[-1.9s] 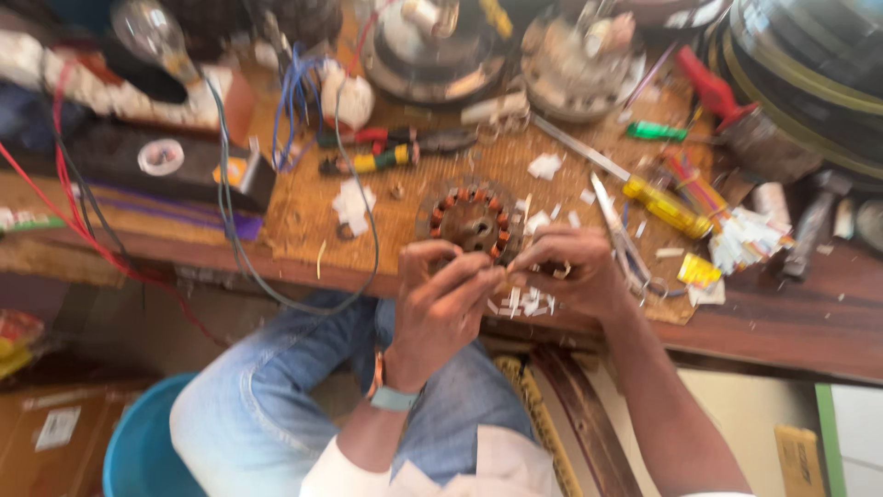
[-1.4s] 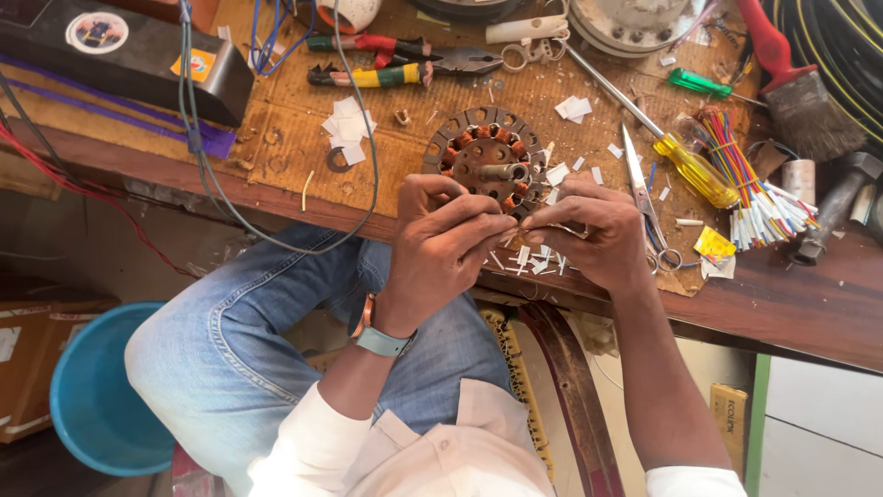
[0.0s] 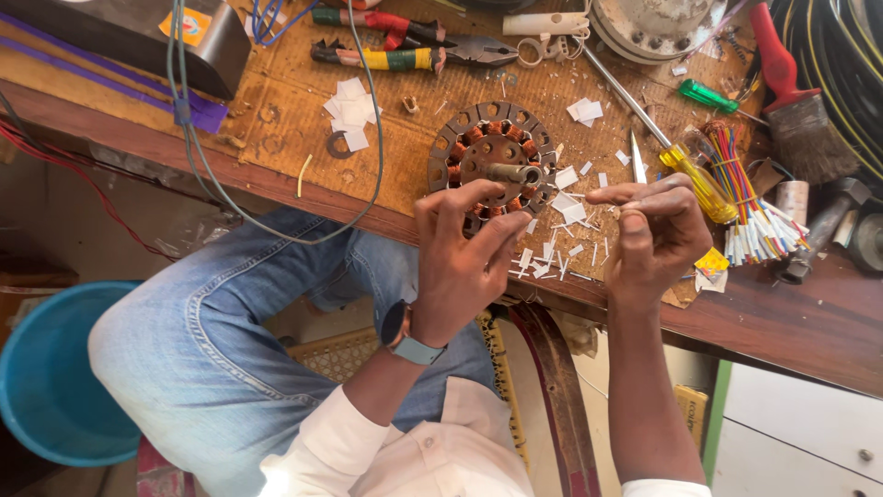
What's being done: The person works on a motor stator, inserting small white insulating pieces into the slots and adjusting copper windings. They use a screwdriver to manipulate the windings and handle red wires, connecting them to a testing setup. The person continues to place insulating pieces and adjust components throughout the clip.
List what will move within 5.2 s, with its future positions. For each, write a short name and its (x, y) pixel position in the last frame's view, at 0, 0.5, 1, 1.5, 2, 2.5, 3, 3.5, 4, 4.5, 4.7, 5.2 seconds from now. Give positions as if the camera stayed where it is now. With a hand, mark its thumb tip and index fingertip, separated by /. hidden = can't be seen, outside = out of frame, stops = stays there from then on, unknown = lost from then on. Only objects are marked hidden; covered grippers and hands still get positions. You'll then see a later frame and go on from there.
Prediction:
left hand: (515, 231)/(522, 218) (525, 226)/(523, 184) (541, 208)/(527, 168) (541, 205)/(514, 186) (539, 208)/(523, 181) (538, 209)/(530, 182) (534, 206)/(529, 175) (533, 208)/(527, 181) (536, 202)/(530, 182) (537, 210)/(532, 197) stops
right hand: (635, 212)/(633, 218) (585, 246)/(585, 247) (627, 247)/(620, 237) (600, 214)/(608, 217) (582, 210)/(589, 216) (580, 196)/(590, 204) (573, 187)/(577, 188) (569, 184)/(576, 182) (568, 194)/(574, 189) (576, 197)/(582, 180) (567, 249)/(569, 213) (587, 251)/(587, 214)

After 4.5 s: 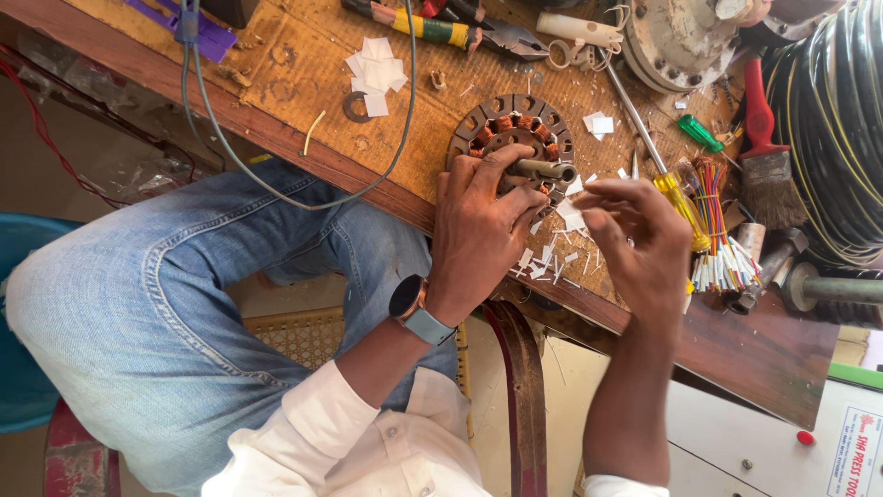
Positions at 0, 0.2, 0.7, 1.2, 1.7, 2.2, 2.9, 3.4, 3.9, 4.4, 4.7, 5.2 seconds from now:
left hand: (541, 214)/(539, 200) (539, 214)/(537, 199) (538, 213)/(539, 200) (523, 213)/(537, 201) (523, 213)/(527, 198) (522, 209)/(528, 193) (525, 205)/(526, 192) stops
right hand: (587, 208)/(591, 192) (565, 256)/(572, 222) (574, 261)/(579, 225) (539, 297)/(537, 240) (540, 298)/(533, 254) (546, 261)/(542, 193) (538, 273)/(550, 250) (550, 273)/(557, 243) (558, 266)/(565, 243) (554, 206)/(568, 172) (536, 203)/(541, 187) (573, 222)/(584, 219)

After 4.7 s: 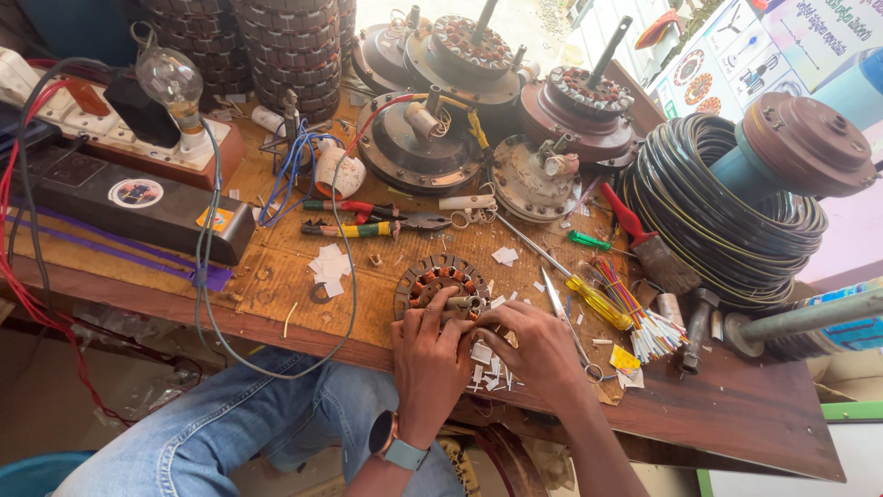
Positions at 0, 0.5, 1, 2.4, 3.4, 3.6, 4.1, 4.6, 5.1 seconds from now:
steel scissors: (560, 312) (560, 312) (560, 312) (568, 337) outside outside (473, 475) (449, 421) (416, 415)
left hand: (471, 334)/(466, 324) (471, 335)/(468, 325) (471, 346)/(466, 340) (459, 356)/(451, 307) (408, 334)/(419, 320) (393, 358)/(398, 347) (401, 382)/(399, 382) (414, 414)/(411, 412) (416, 418)/(421, 423)
right hand: (480, 335)/(481, 322) (516, 343)/(525, 337) (565, 341)/(570, 338) (577, 354)/(589, 319) outside outside (464, 496)/(469, 479) (468, 436)/(463, 414) (452, 423)/(437, 401)

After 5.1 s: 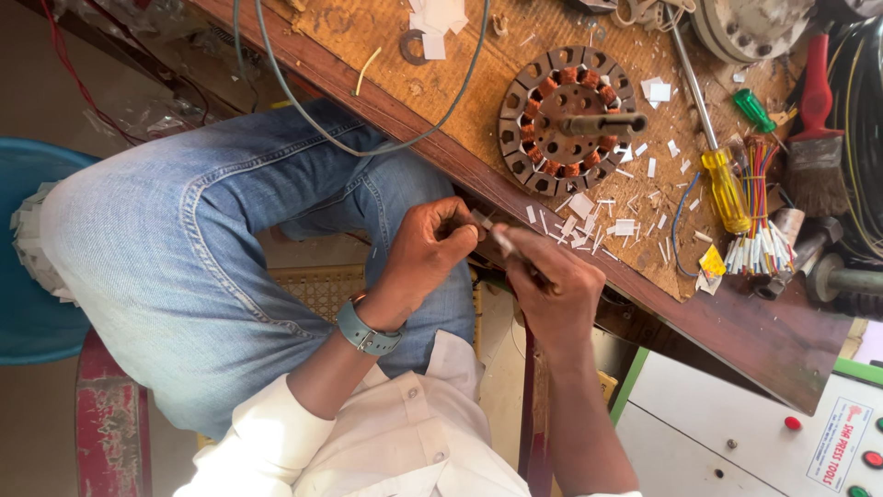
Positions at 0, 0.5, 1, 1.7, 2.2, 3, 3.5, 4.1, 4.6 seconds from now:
steel scissors: (497, 235) (505, 234) (504, 239) (623, 231) (600, 244) (616, 226) (623, 254) (554, 246) (530, 248)
left hand: (471, 235)/(474, 241) (475, 237)/(476, 243) (473, 236)/(474, 242) (474, 241)/(496, 239) (506, 253)/(532, 224) (539, 250)/(555, 224) (516, 232)/(523, 242) (510, 246)/(515, 258) (508, 246)/(509, 257)
right hand: (512, 254)/(509, 227) (522, 250)/(517, 232) (524, 253)/(515, 233) (595, 214)/(609, 218) (568, 245)/(571, 240) (585, 216)/(593, 223) (605, 262)/(607, 246) (551, 255)/(549, 241) (546, 259)/(540, 241)

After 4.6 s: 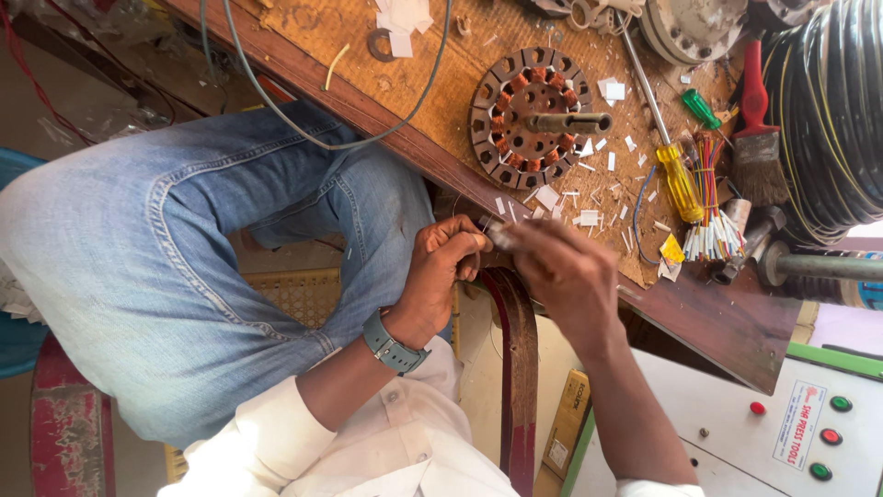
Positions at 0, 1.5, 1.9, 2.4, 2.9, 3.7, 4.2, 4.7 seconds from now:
steel scissors: (499, 237) hidden hidden hidden hidden hidden hidden (660, 158)
red test lead wires: (22, 35) (22, 35) outside hidden (45, 172) hidden (318, 301) (498, 256)
left hand: (479, 238)/(481, 248) outside outside outside outside/(118, 137) outside (305, 359)/(299, 346) (405, 314)/(393, 307)
right hand: (515, 248)/(509, 230) (458, 255)/(452, 245) (442, 273)/(436, 266) (212, 228)/(206, 144) (297, 143)/(258, 146) (257, 133)/(203, 126) unknown

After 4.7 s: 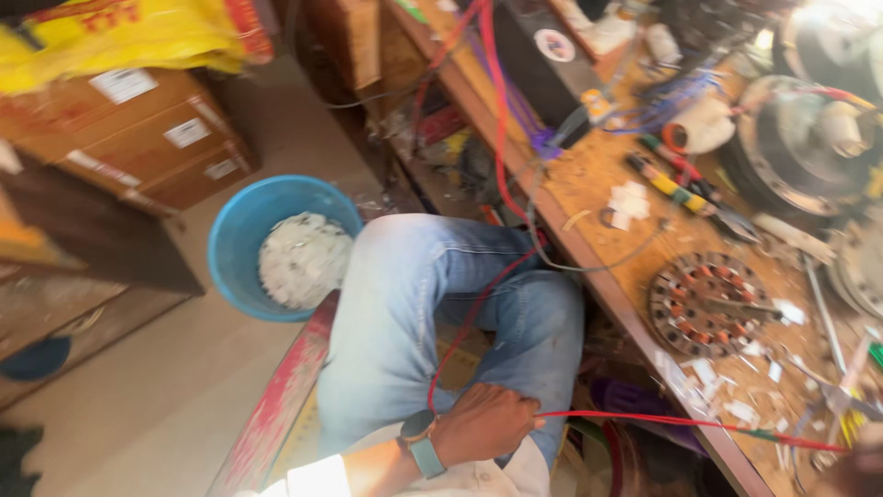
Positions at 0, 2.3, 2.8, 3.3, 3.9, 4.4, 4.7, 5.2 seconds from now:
red test lead wires: (648, 418) (532, 192) (673, 480) (666, 463) (634, 390) (627, 385) (630, 389) (635, 382)
left hand: (542, 429)/(530, 418) (630, 2)/outside (672, 491)/(684, 483) (542, 353)/(552, 344) (556, 316)/(604, 320) (553, 306)/(597, 308) stops
right hand: outside (852, 486)/(849, 473) outside outside (773, 483)/(787, 477) (758, 470)/(766, 474) (751, 476)/(763, 481) (703, 456)/(716, 440)

